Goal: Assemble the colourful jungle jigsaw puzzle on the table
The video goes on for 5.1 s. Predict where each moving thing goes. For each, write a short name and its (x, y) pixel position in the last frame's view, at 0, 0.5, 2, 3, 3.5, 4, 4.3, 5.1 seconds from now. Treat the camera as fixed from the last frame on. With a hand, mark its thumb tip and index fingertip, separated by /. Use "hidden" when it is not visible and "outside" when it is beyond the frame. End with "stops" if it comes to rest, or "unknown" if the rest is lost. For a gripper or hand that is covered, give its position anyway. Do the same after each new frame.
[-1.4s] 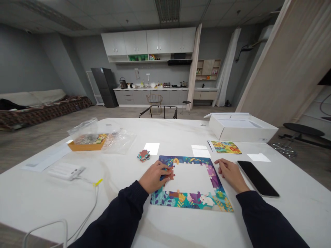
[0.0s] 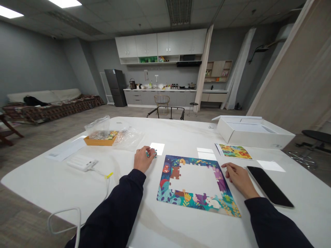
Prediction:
reddish-brown puzzle piece: (149, 152) (175, 177) (177, 183) (174, 185) (175, 185) (175, 185) stops
left hand: (153, 154)/(150, 149) (175, 184)/(173, 169) (175, 183)/(174, 177) (177, 182)/(179, 174) (174, 185)/(172, 182) (175, 216)/(180, 197) (176, 214)/(179, 197) (174, 204)/(180, 194)

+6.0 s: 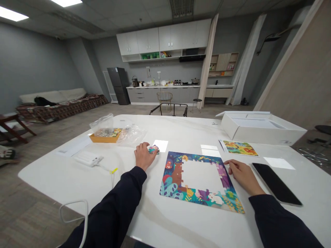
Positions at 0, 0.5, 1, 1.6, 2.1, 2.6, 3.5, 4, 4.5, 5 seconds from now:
teal and pink puzzle piece: (153, 148) (154, 148) (192, 158) (208, 168) (209, 169) (212, 174) (215, 175) stops
left hand: (156, 149)/(150, 146) (158, 151)/(153, 145) (191, 165)/(189, 151) (208, 175)/(209, 161) (210, 175)/(210, 164) (212, 177)/(216, 174) (214, 181)/(219, 178) (213, 181)/(222, 178) (213, 181)/(221, 176) (154, 150)/(150, 143)
right hand: (230, 164)/(225, 164) (230, 164)/(225, 164) (229, 160)/(225, 159) (215, 166)/(214, 166) (214, 166)/(216, 169) (228, 162)/(227, 162) (223, 167)/(223, 164) (223, 167)/(223, 164) (224, 167)/(223, 164) (227, 163)/(225, 163)

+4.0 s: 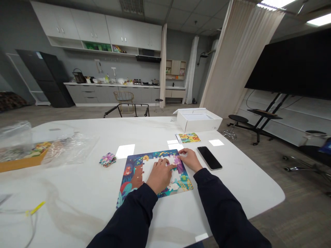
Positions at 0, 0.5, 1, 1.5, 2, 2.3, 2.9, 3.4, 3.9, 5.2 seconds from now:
purple and pink puzzle piece: (108, 158) (108, 158) (108, 158) (106, 157) (108, 157) (122, 155) (172, 159) stops
left hand: (170, 171)/(177, 166) (171, 172)/(176, 164) (108, 159)/(102, 152) (108, 161)/(105, 155) (108, 161)/(105, 156) (124, 160)/(120, 154) (171, 162)/(170, 156) (170, 161)/(173, 157) (171, 161)/(173, 160) (171, 165)/(168, 160)

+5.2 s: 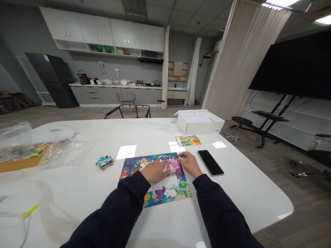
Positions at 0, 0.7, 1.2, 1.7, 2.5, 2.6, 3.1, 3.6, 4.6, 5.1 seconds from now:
teal puzzle piece with purple tip: (104, 161) (102, 159) (112, 155) (145, 173) (172, 183) stops
light teal puzzle piece: hidden hidden hidden (104, 161) (104, 161) (104, 161) (104, 161) (104, 161) (92, 163) (93, 164)
left hand: (169, 170)/(166, 164) (106, 163)/(102, 157) (112, 162)/(108, 154) (143, 179)/(141, 174) (176, 188)/(175, 182) (175, 188)/(175, 183) (175, 186)/(176, 180) (171, 184)/(173, 178) (88, 169)/(92, 159) (91, 168)/(88, 162)

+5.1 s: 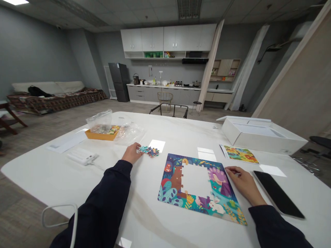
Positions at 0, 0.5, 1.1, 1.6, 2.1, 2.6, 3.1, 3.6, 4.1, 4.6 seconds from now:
light teal puzzle piece: (143, 149) (189, 170) (205, 190) stops
teal and dark blue puzzle piece: hidden (148, 150) (148, 150) (148, 150) (148, 150) (146, 150) (146, 150) (154, 147) (202, 183) (199, 189)
left hand: (142, 153)/(141, 147) (185, 173)/(189, 169) (203, 196)/(211, 197) (204, 196)/(211, 199) (152, 153)/(149, 143) (145, 154)/(143, 145) (146, 153)/(142, 146) (151, 151)/(150, 144) (195, 188)/(203, 188) (188, 191)/(196, 187)

